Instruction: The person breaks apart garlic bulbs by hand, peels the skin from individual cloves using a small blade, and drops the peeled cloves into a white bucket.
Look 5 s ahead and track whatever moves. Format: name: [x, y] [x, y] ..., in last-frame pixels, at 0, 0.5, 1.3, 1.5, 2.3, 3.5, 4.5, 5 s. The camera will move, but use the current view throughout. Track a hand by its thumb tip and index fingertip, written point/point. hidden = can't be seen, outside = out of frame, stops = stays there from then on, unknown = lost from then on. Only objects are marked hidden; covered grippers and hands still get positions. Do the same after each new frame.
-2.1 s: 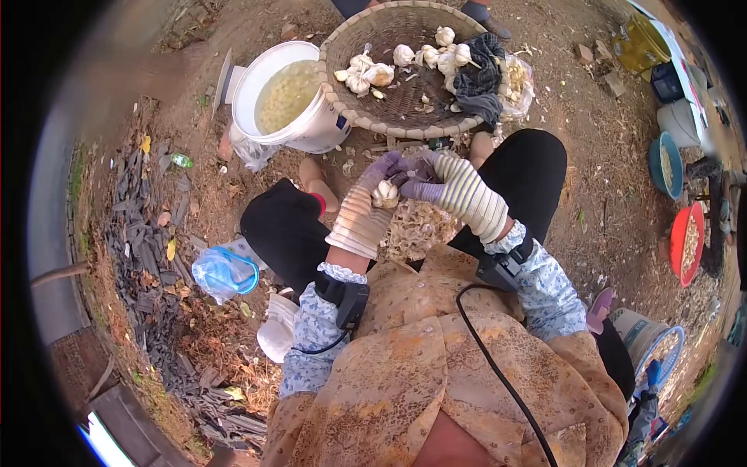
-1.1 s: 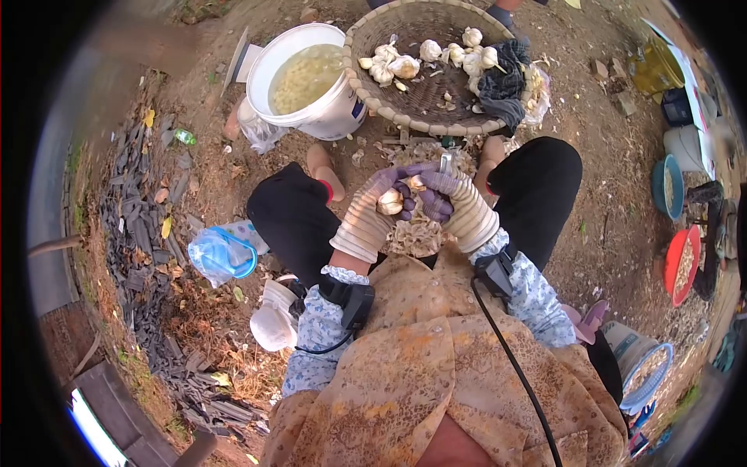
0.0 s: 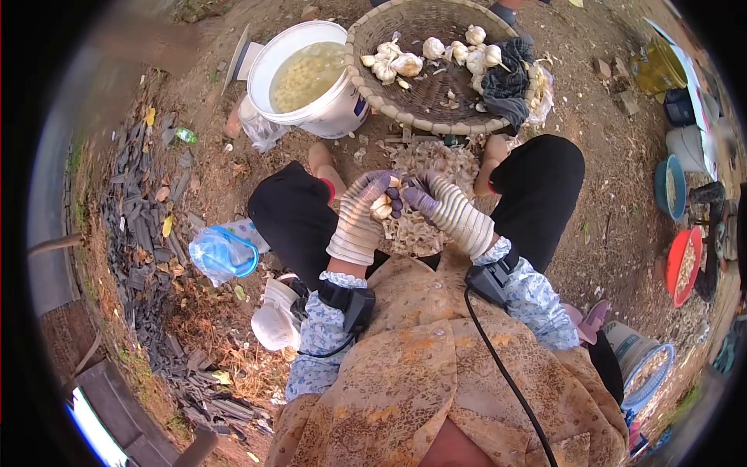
partial garlic bulb: [381, 207] [378, 213] [375, 219] [377, 223] [370, 215] [373, 204] [383, 193] [385, 193]
small metal blade: [411, 182] [403, 191] [398, 193] [401, 197] hidden [430, 177] [428, 148] [416, 156]
garlic clove: [394, 182] [394, 191] [393, 198] [394, 202] [380, 193] [382, 177] [402, 171] [400, 173]
left hand: [383, 178]/[392, 178] [388, 182]/[392, 187] [375, 189]/[390, 194] [382, 190]/[395, 199] [373, 183]/[387, 186] [372, 169]/[386, 175] [399, 155]/[405, 163] [399, 156]/[402, 164]
right hand: [404, 193]/[407, 190] [405, 202]/[402, 200] [405, 209]/[404, 204] [408, 211]/[404, 214] [416, 208]/[415, 225] [423, 195]/[420, 194] [418, 171]/[416, 175] [409, 173]/[408, 180]

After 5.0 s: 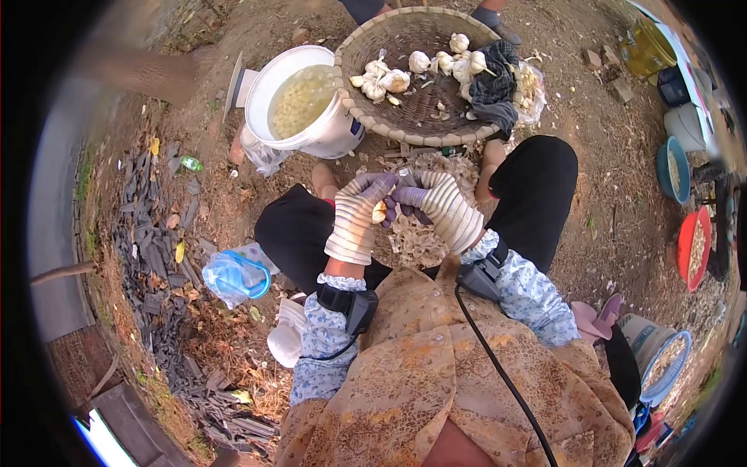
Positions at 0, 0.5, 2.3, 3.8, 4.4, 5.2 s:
partial garlic bulb: [378, 211] [375, 212] [389, 210] [399, 222] [389, 222] [377, 220]
small metal blade: [404, 174] [434, 162] [477, 155] [433, 182] [405, 185] [401, 199]
garlic clove: hidden hidden hidden [408, 197] [400, 199] [389, 200]
left hand: [388, 175]/[393, 182] [378, 178]/[389, 187] [388, 182]/[398, 186] [400, 196]/[413, 194] [385, 190]/[391, 191] [381, 195]/[388, 196]
right hand: [398, 191]/[398, 197] [426, 176]/[420, 183] [453, 152]/[451, 149] [413, 184]/[409, 188] [397, 204]/[400, 197] [399, 211]/[400, 211]

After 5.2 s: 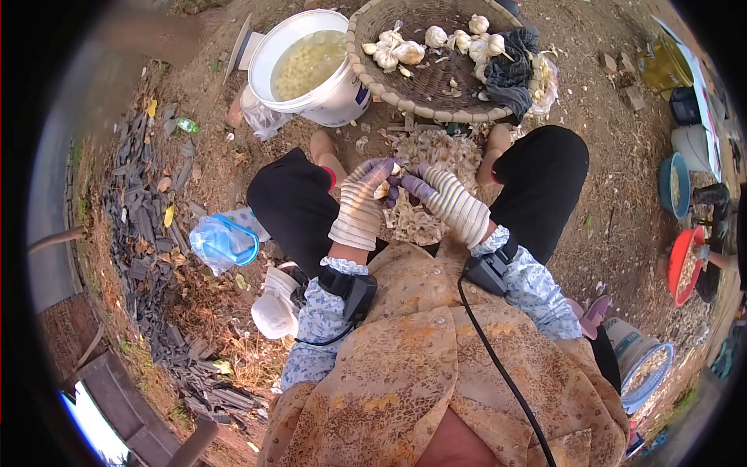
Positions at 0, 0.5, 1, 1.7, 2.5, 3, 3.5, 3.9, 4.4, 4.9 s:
partial garlic bulb: [381, 189] [376, 196] [384, 196] [385, 194] [387, 191] [365, 187] [342, 154] [368, 173] [340, 167] [380, 153]
small metal blade: [409, 169] [405, 177] [410, 174] [409, 163] [421, 157] hidden hidden hidden hidden hidden
garlic clove: [396, 169] [392, 175] [398, 174] [399, 173] [399, 171] [378, 164] [360, 131] [385, 158] [364, 152] hidden
left hand: [388, 163]/[395, 165] [383, 168]/[392, 176] [392, 171]/[403, 171] [385, 166]/[388, 169] [393, 161]/[400, 165] [367, 157]/[380, 161] [351, 118]/[360, 130] [383, 139]/[385, 154] [344, 129]/[357, 136] [372, 116]/[396, 119]
right hand: [405, 182]/[405, 182] [408, 188]/[409, 183] [412, 183]/[409, 186] [403, 178]/[403, 181] [412, 171]/[413, 176] [428, 179]/[429, 169] [407, 163]/[414, 141] [400, 176]/[409, 164] [426, 157]/[430, 148] [393, 159]/[396, 143]

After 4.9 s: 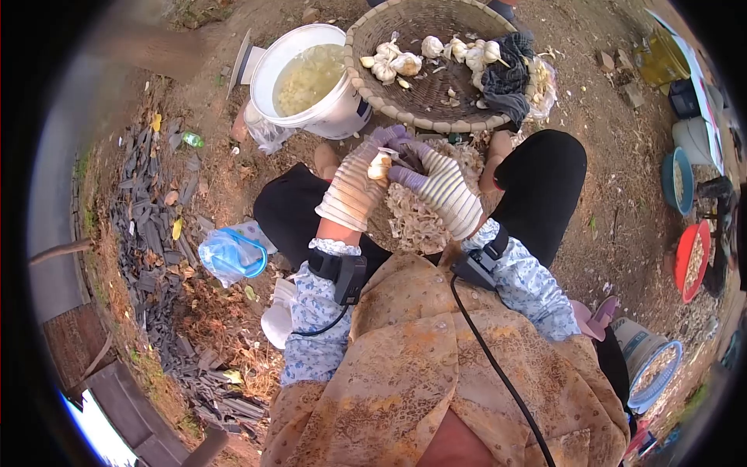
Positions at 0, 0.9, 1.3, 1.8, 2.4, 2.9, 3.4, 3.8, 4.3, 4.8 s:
partial garlic bulb: [379, 167] [380, 192] [394, 206] [389, 207] [383, 208] [386, 210] [383, 221] [387, 219] [376, 211] [377, 215]
small metal blade: hidden [431, 165] [437, 158] [423, 167] [407, 181] [408, 183] [409, 194] [411, 184] hidden hidden
garlic clove: hidden [420, 166] [414, 173] [405, 176] [394, 180] [397, 183] [398, 196] [405, 187] [388, 181] [395, 182]
left hand: [370, 132]/[393, 133] [373, 151]/[395, 164] [407, 173]/[419, 174] [404, 171]/[405, 172] [387, 171]/[391, 171] [392, 172]/[395, 174] [391, 183]/[400, 191] [393, 178]/[408, 184] [381, 173]/[389, 180] [394, 187]/[397, 180]
right hand: [392, 174]/[395, 157] [412, 174]/[407, 168] [423, 166]/[411, 156] [411, 181]/[411, 179] [401, 194]/[400, 191] [405, 195]/[403, 192] [410, 204]/[410, 200] [411, 197]/[409, 195] [412, 184]/[408, 193] [411, 193]/[414, 189]

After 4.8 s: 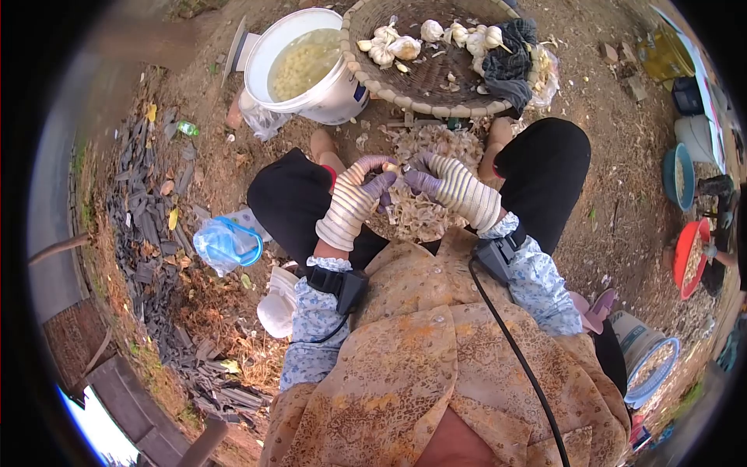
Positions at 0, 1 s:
garlic clove: [391, 168] [392, 184]
right hand: [408, 179]/[411, 175] [408, 186]/[401, 208]

